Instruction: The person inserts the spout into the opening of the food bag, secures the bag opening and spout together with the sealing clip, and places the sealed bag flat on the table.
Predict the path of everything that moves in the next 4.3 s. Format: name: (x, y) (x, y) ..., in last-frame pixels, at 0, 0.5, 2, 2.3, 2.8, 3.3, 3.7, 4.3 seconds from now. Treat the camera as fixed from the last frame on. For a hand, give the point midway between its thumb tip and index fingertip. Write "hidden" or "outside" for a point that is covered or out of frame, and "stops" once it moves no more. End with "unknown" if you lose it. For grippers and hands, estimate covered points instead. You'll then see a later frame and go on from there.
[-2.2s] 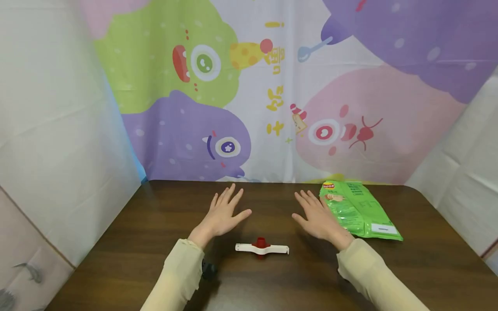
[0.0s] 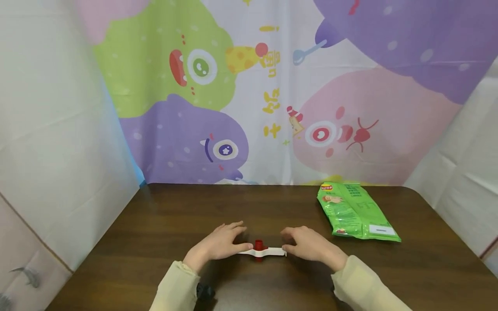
white sealing clip: (260, 252) (260, 253) (264, 245) (266, 242) (266, 237) (264, 231) stops
red plastic spout: (259, 245) (260, 246) (263, 238) (264, 236) (264, 231) (262, 226) (261, 224) (259, 223)
left hand: (247, 232) (248, 243) (253, 239) (257, 238) (259, 234) (260, 230) stops
right hand: (278, 236) (278, 247) (278, 242) (279, 239) (277, 234) (276, 228) (275, 226) (274, 224)

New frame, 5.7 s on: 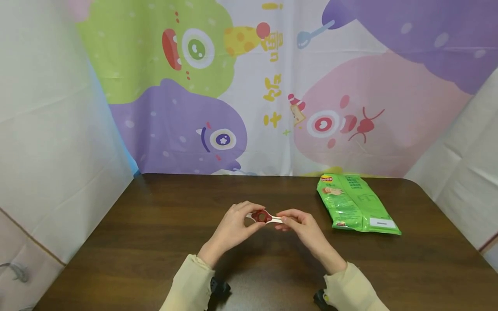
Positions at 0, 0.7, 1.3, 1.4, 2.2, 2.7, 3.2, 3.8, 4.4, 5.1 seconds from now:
white sealing clip: (265, 217) (266, 217) (267, 219) (266, 221) (269, 225) (269, 228) (269, 229) (268, 236) (265, 239) (263, 242)
right hand: (275, 214) (276, 212) (276, 212) (277, 212) (278, 212) (278, 212) (278, 213) (277, 217) (276, 222) (275, 226)

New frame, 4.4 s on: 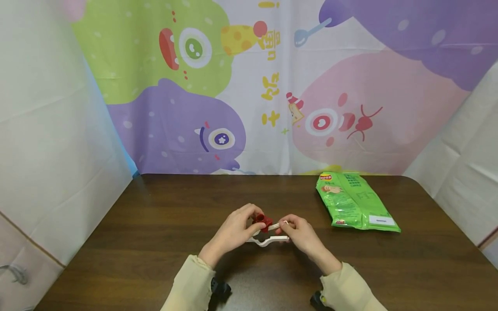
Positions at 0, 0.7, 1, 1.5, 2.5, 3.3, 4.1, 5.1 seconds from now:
red plastic spout: (263, 222) (262, 221) (262, 221) (261, 221) (264, 219) (265, 221) (266, 217) (264, 209)
left hand: (262, 218) (262, 219) (262, 218) (261, 218) (263, 213) (264, 214) (264, 209) (261, 201)
right hand: (275, 220) (274, 225) (274, 227) (275, 227) (303, 201) (335, 184) (353, 184) (366, 193)

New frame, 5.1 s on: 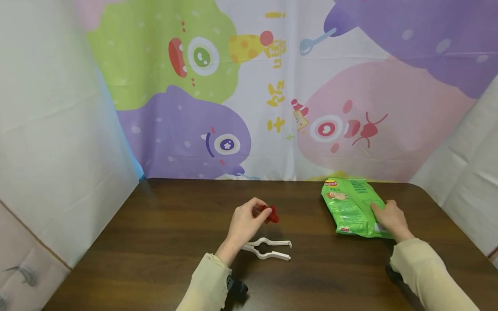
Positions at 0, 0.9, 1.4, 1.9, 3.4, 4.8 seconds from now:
red plastic spout: (269, 214) (273, 214) (275, 215) (279, 214) (282, 206) (291, 202)
green potato chip bag: (359, 208) (358, 211) (356, 216) (353, 219) (344, 233) (341, 236)
left hand: (266, 206) (269, 207) (272, 208) (274, 206) (280, 199) (285, 194)
right hand: (372, 200) (368, 205) (367, 209) (363, 214) (357, 221) (361, 214)

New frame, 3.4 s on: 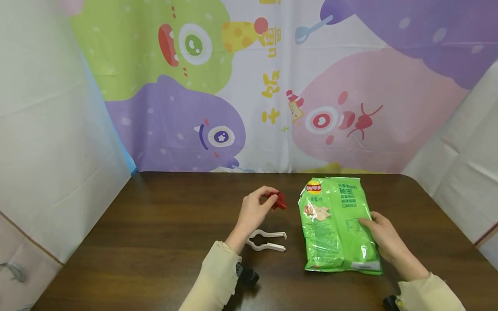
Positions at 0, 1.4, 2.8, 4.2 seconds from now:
red plastic spout: (277, 200) (286, 195) (293, 192) (294, 193)
left hand: (275, 192) (280, 188) (286, 185) (288, 187)

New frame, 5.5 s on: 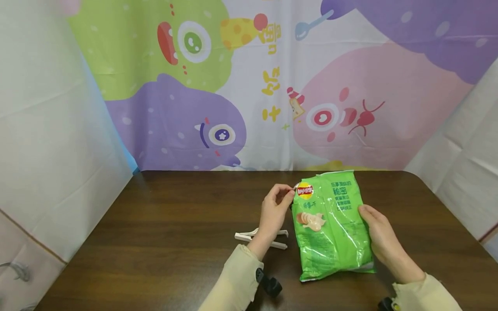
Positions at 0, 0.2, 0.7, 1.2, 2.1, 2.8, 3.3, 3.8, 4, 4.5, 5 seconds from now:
right hand: (347, 204) (348, 204) (350, 203) (356, 191) (320, 181) (299, 187) (300, 195) (301, 194) stops

